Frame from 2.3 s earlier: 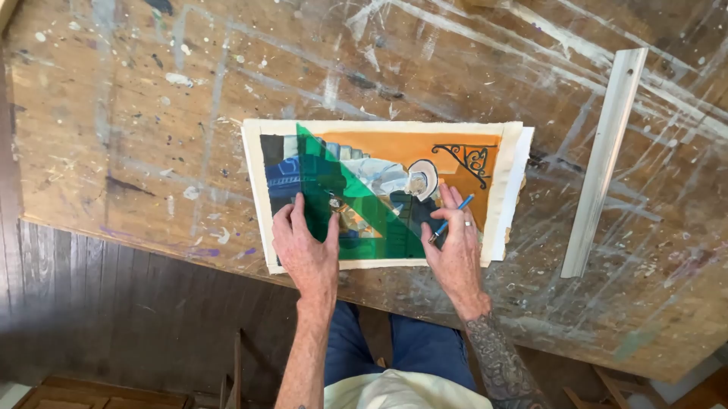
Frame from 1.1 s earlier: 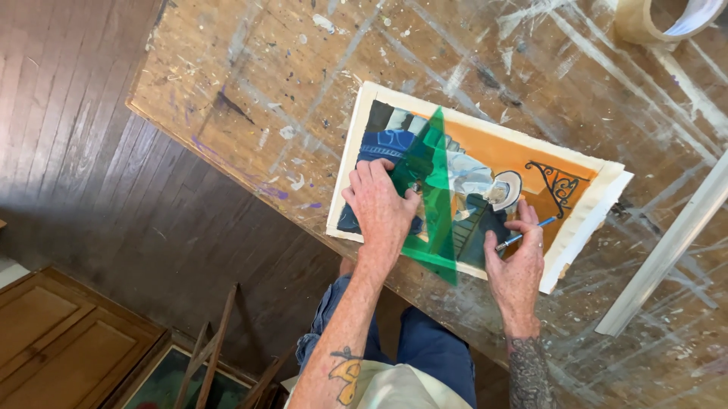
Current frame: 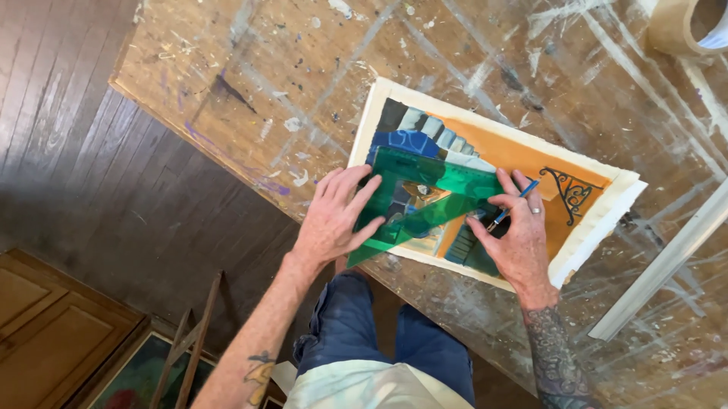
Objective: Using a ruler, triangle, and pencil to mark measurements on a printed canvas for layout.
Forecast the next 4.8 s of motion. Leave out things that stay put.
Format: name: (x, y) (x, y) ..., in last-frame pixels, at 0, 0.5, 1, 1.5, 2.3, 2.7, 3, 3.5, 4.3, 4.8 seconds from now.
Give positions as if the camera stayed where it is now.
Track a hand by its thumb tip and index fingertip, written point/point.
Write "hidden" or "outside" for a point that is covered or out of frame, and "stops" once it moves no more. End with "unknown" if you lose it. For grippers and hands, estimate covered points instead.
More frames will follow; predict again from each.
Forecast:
green transparent triangle: (416, 195) (412, 190) (412, 180) stops
blue mechanical pencil: (512, 207) (519, 196) (525, 187) (522, 190) (522, 196) stops
left hand: (383, 218)/(381, 178) (348, 259)/(370, 185) (342, 244)/(363, 181) (339, 243)/(357, 173) (340, 236)/(358, 171) stops
right hand: (467, 220)/(490, 202) (464, 210)/(495, 182) (465, 200)/(501, 171) (461, 198)/(499, 173) (460, 198)/(501, 180) stops

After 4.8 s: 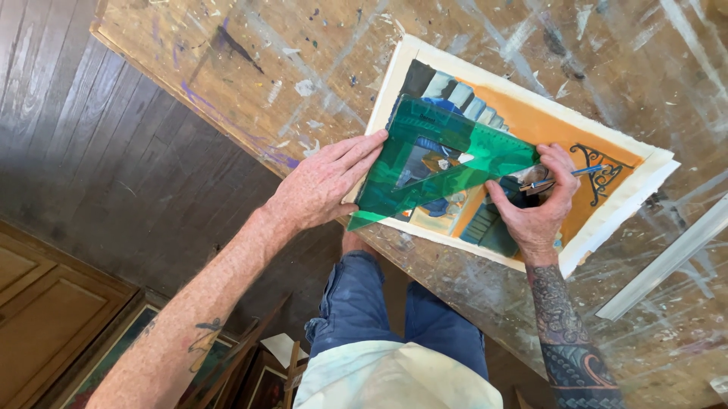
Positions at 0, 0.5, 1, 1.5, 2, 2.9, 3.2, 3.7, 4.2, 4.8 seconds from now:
green transparent triangle: (433, 156) (435, 155) (434, 154) (433, 155) (433, 155) (438, 162) (437, 164) (447, 165) (437, 162) (437, 154)
long silver metal ruler: (667, 257) (667, 257) (667, 257) (667, 257) (667, 257) (667, 257) (715, 225) outside (529, 104) (503, 108)
blue mechanical pencil: (562, 177) (562, 178) (561, 177) (559, 179) (559, 178) (676, 265) (667, 300) outside (657, 141) (616, 124)
left hand: (352, 211)/(384, 149) (353, 210)/(384, 149) (353, 210)/(382, 149) (354, 210)/(383, 149) (354, 210)/(383, 150) (384, 199)/(389, 147) (396, 169)/(388, 124) (405, 161)/(400, 124) (483, 181)/(475, 137) (479, 175)/(468, 132)
right hand: (487, 176)/(543, 156) (489, 177)/(544, 155) (488, 177)/(543, 156) (487, 177)/(542, 157) (487, 177)/(541, 157) (637, 238)/(652, 252) (633, 276)/(667, 290) (717, 296)/outside (598, 147)/(628, 149) (565, 134)/(588, 135)

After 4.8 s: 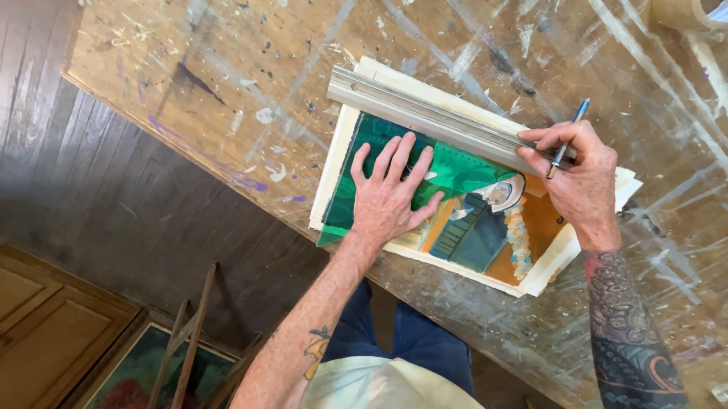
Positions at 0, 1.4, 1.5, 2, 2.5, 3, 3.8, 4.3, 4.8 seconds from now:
long silver metal ruler: (455, 128) (489, 124) (488, 123) (484, 124) (467, 124) (472, 123) (484, 126) (489, 127) (502, 129)
blue mechanical pencil: (568, 139) (522, 152) (517, 157) (505, 162) (499, 162) (500, 164) (511, 159) (520, 161) (528, 162)
left hand: (442, 191)/(428, 151) (441, 182)/(440, 136) (441, 181)/(440, 136) (433, 174)/(439, 137) (443, 175)/(434, 131) (448, 179)/(444, 128) (449, 181)/(447, 130) (447, 181)/(452, 137) (452, 183)/(458, 141)
right hand: (522, 149)/(542, 150) (491, 153)/(493, 153) (490, 153)/(486, 154) (491, 153)/(475, 157) (484, 155)/(470, 155) (476, 155)/(473, 155) (490, 148)/(482, 150) (506, 147)/(488, 156) (517, 147)/(496, 156)

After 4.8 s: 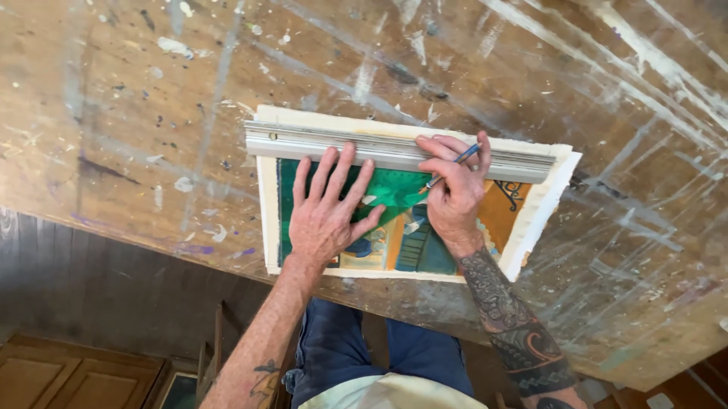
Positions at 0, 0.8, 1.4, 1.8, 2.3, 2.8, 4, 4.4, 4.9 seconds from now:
green transparent triangle: (333, 204) (329, 202) (327, 201) (328, 202) (333, 204) (334, 206) (314, 209) (315, 207) (319, 204)
blue mechanical pencil: (450, 168) (450, 167) (441, 173) (442, 169) (455, 155) (460, 140) (442, 176) stops
left hand: (386, 203)/(377, 162) (380, 203)/(374, 165) (376, 201)/(373, 163) (378, 202)/(374, 164) (382, 202)/(378, 164) (382, 202)/(379, 164) (371, 204)/(363, 165) stops
right hand: (436, 156)/(419, 168) (432, 156)/(418, 168) (408, 166)/(412, 168) (411, 166)/(412, 171) (417, 166)/(425, 164) (416, 167)/(432, 153) (412, 164)/(415, 176) stops

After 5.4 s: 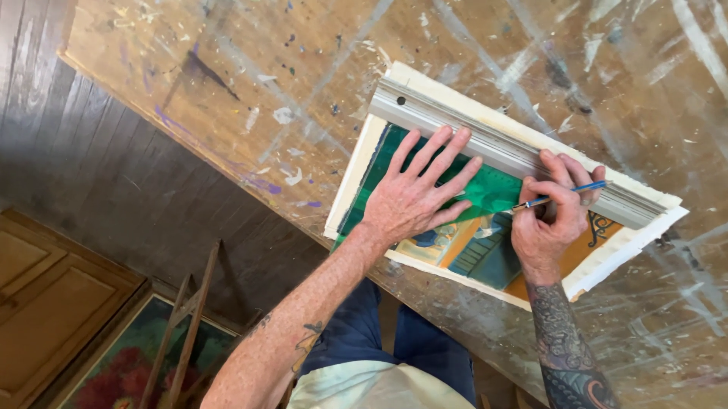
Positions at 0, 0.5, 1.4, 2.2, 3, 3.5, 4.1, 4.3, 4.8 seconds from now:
left hand: (474, 198)/(480, 159) (451, 189)/(472, 151) (408, 152)/(411, 91) (369, 169)/(375, 146) (369, 172)/(377, 147) (381, 121)/(388, 92) (388, 116)/(393, 94) (389, 114)/(392, 95) (387, 115)/(386, 86)
right hand: (539, 182)/(534, 192) (522, 177)/(526, 189) (541, 178)/(544, 188) (512, 181)/(530, 186) (511, 181)/(532, 188) (534, 183)/(533, 190) stops

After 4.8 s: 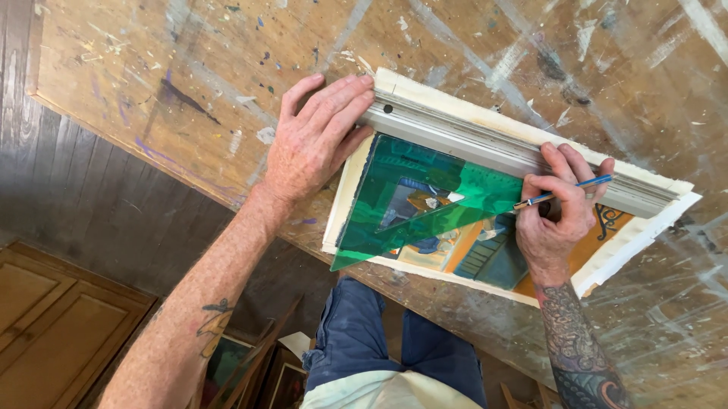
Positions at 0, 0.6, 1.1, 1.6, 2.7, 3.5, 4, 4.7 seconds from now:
long silver metal ruler: (512, 155) (512, 155) (511, 154) (511, 155) (516, 159) (521, 163) (523, 163) (529, 165)
left hand: (375, 123)/(371, 93) (385, 147)/(369, 91) (373, 140)/(365, 77) (372, 141)/(365, 82) (374, 140)/(381, 113) (371, 144)/(381, 115) (373, 144)/(383, 116) (375, 146)/(384, 121)

